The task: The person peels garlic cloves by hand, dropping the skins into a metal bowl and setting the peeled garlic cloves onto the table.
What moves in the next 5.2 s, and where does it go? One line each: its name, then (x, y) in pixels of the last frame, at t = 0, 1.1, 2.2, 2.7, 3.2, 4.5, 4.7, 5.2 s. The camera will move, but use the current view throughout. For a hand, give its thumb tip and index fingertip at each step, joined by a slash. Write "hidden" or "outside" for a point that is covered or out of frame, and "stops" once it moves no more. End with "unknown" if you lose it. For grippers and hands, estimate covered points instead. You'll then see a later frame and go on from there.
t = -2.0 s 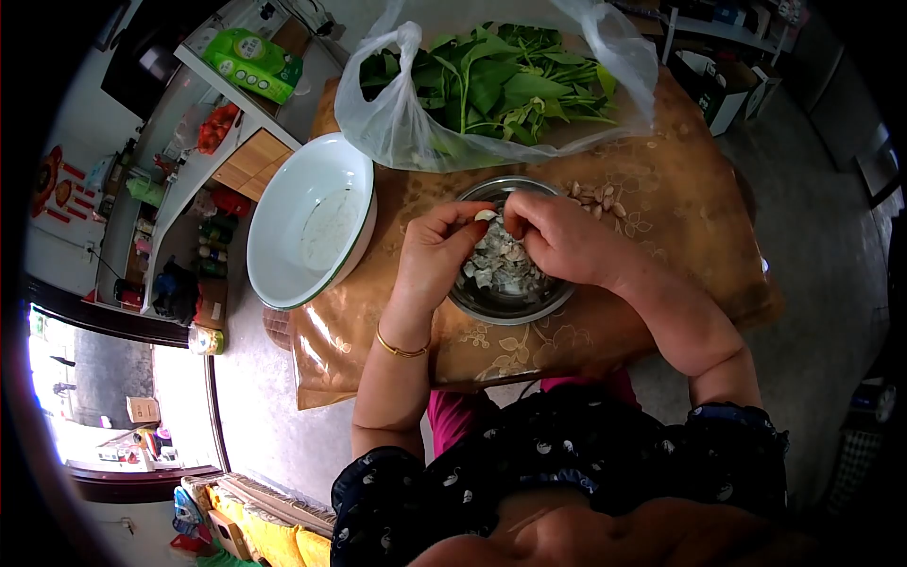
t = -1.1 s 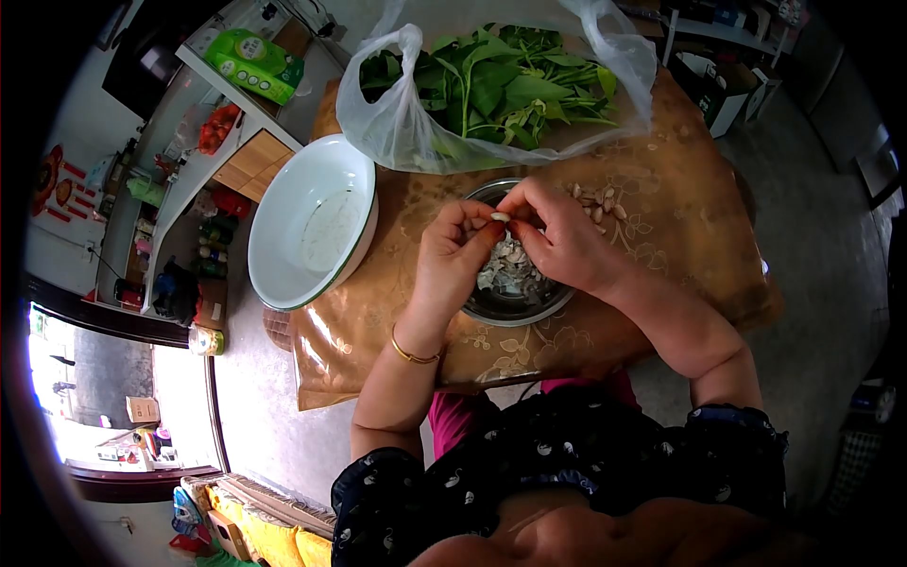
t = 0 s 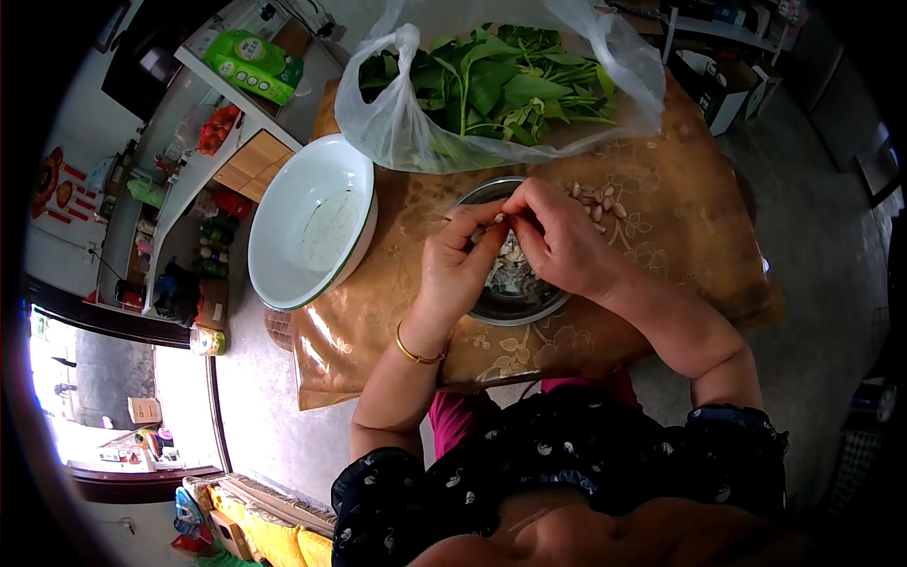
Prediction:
garlic clove: (500, 218) (501, 215) (501, 216) (497, 220) (473, 206) (503, 216) stops
left hand: (500, 230)/(503, 207) (492, 223)/(500, 198) (496, 229)/(501, 205) (484, 221)/(498, 216) (460, 204)/(476, 200) (491, 223)/(500, 208) stops
right hand: (516, 221)/(517, 211) (511, 220)/(507, 220) (522, 223)/(514, 220) (515, 232)/(512, 230) (522, 237)/(522, 238) (519, 221)/(515, 221) stops

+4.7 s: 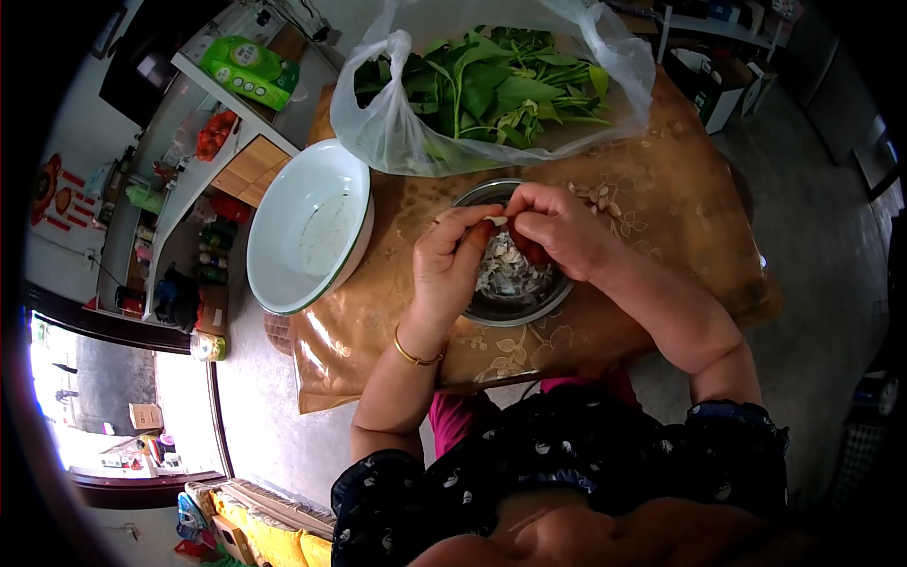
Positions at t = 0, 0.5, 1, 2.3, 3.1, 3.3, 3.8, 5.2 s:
garlic clove: (497, 220) (494, 218) (495, 220) (477, 210) (492, 219) (496, 220) (470, 209) hidden
left hand: (485, 228)/(493, 211) (489, 228)/(491, 214) (494, 233)/(500, 212) (468, 219)/(482, 207) (484, 228)/(496, 221) (487, 229)/(500, 222) (462, 220)/(479, 206) (435, 222)/(441, 214)
right hand: (514, 224)/(509, 225) (516, 220)/(512, 220) (515, 220)/(509, 222) (506, 242)/(509, 226) (512, 218)/(520, 214) (517, 214)/(522, 208) (518, 217)/(521, 213) (533, 269)/(522, 276)

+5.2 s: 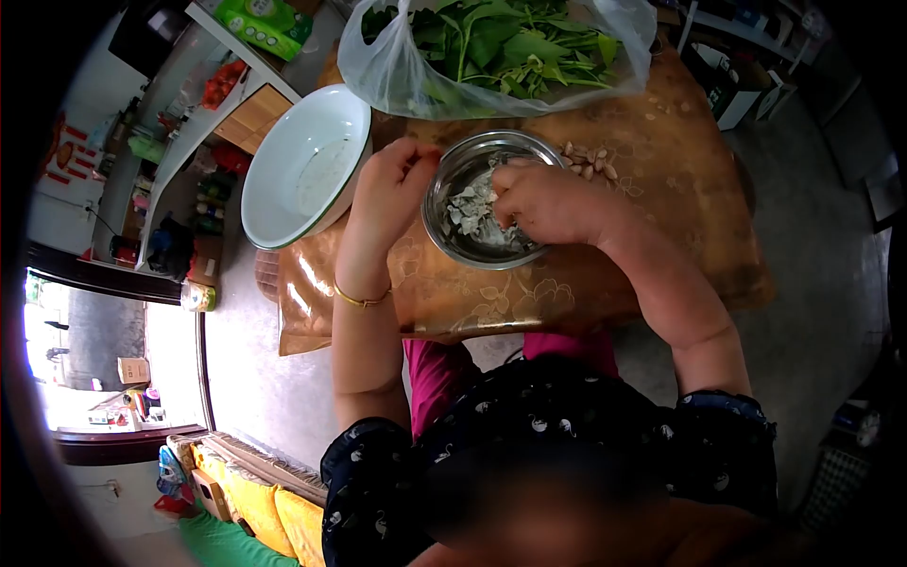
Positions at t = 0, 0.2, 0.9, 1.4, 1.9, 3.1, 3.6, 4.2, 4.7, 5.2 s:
left hand: (429, 157)/(436, 152) (448, 132)/(460, 128) (450, 149)/(468, 136) (454, 149)/(471, 140) (451, 148)/(464, 140) (487, 158)/(487, 142) (473, 154)/(484, 146) (475, 150)/(481, 149) (482, 155)/(485, 156) (485, 158)/(487, 157)
right hand: (524, 216)/(512, 221) (530, 204)/(519, 209) (527, 190)/(512, 182) (511, 221)/(506, 217) (506, 215)/(501, 211) (506, 158)/(507, 153) (514, 163)/(516, 157) (505, 165)/(501, 156) (504, 168)/(500, 162) (506, 174)/(511, 167)

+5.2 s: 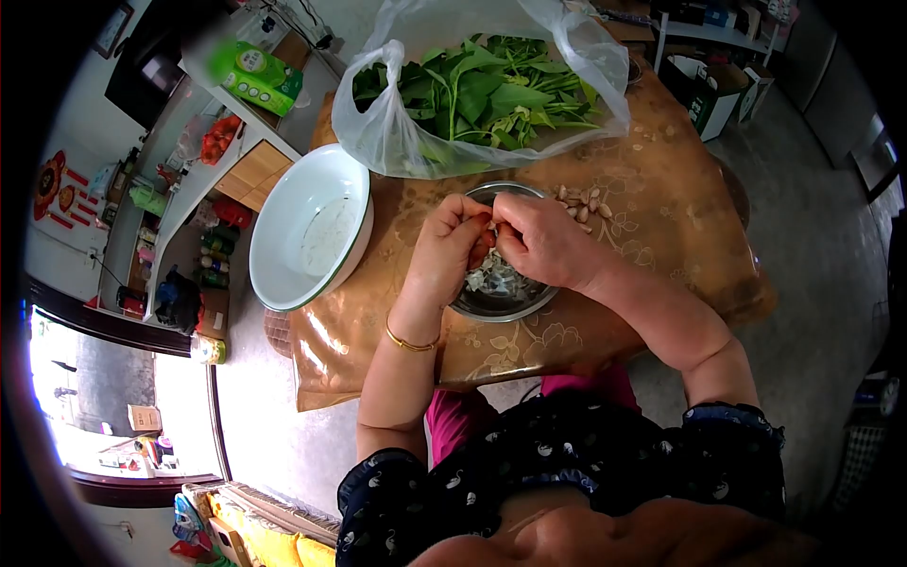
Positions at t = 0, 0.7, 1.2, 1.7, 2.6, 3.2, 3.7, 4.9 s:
garlic clove: (492, 225) (491, 220) (498, 204) (495, 208) hidden hidden hidden (484, 205)
left hand: (483, 216)/(485, 215) (480, 209)/(481, 207) (490, 215)/(493, 197) (487, 217)/(489, 203) (493, 225)/(502, 210) (486, 221)/(491, 203) (492, 222)/(497, 208) (479, 218)/(486, 197)
right hand: (504, 231)/(508, 224) (506, 222)/(503, 222) (515, 202)/(509, 210) (505, 211)/(501, 212) (509, 216)/(508, 221) (505, 212)/(499, 215) (507, 216)/(502, 220) (507, 222)/(504, 214)

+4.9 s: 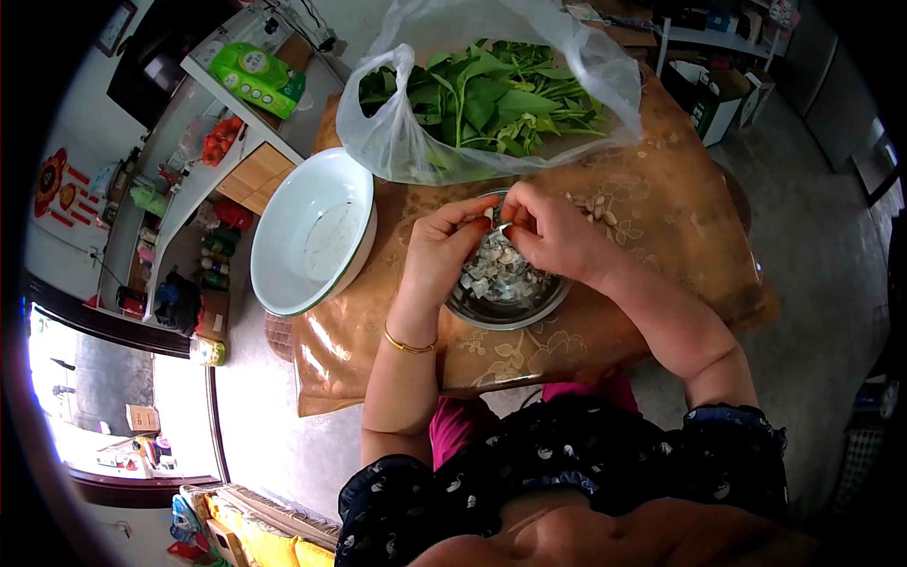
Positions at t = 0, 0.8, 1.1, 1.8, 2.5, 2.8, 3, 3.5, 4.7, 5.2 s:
left hand: (485, 225)/(492, 204) (492, 233)/(494, 223) (495, 232)/(498, 216) (476, 216)/(479, 200) (483, 224)/(483, 208) (490, 226)/(490, 213) (490, 226)/(490, 214) (491, 224)/(489, 210) stops

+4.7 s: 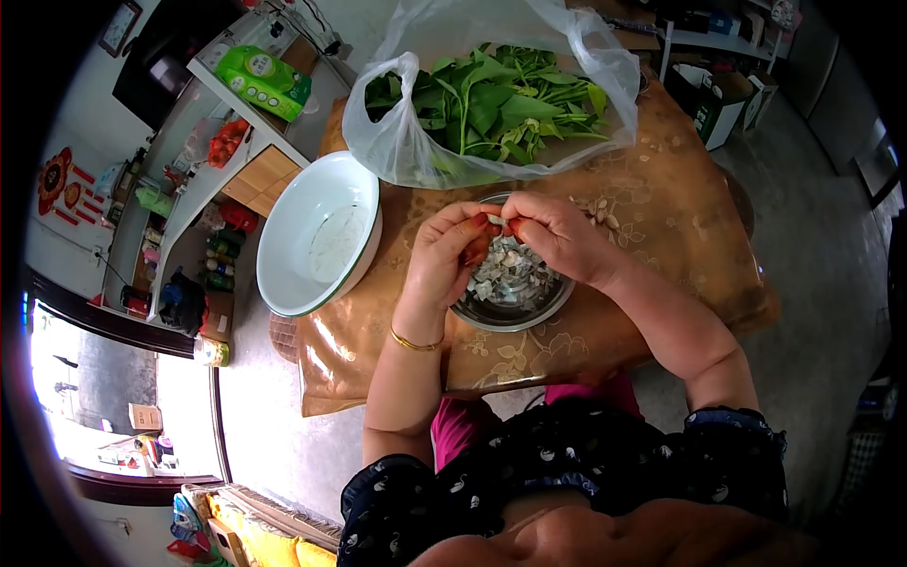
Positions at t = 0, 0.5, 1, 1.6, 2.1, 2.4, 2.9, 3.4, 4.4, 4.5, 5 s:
garlic clove: (496, 220) (497, 222) (479, 206) hidden hidden hidden hidden hidden hidden hidden hidden
garlic clove: hidden hidden hidden hidden (505, 241) (491, 232) (468, 216) (490, 216) (500, 213) stops
left hand: (478, 218)/(492, 213) (481, 216)/(490, 211) (467, 212)/(473, 197) (410, 265)/(409, 260) (403, 268)/(406, 262) (420, 221)/(428, 200) (473, 224)/(470, 195) (485, 224)/(485, 207) (491, 225)/(497, 203) stops
right hand: (521, 228)/(514, 229) (519, 229)/(510, 229) (512, 254)/(512, 249) (510, 261)/(510, 256) (513, 249)/(506, 249) (508, 262)/(505, 257) (506, 251)/(505, 239) (511, 220)/(504, 219) (510, 218)/(508, 223) stops

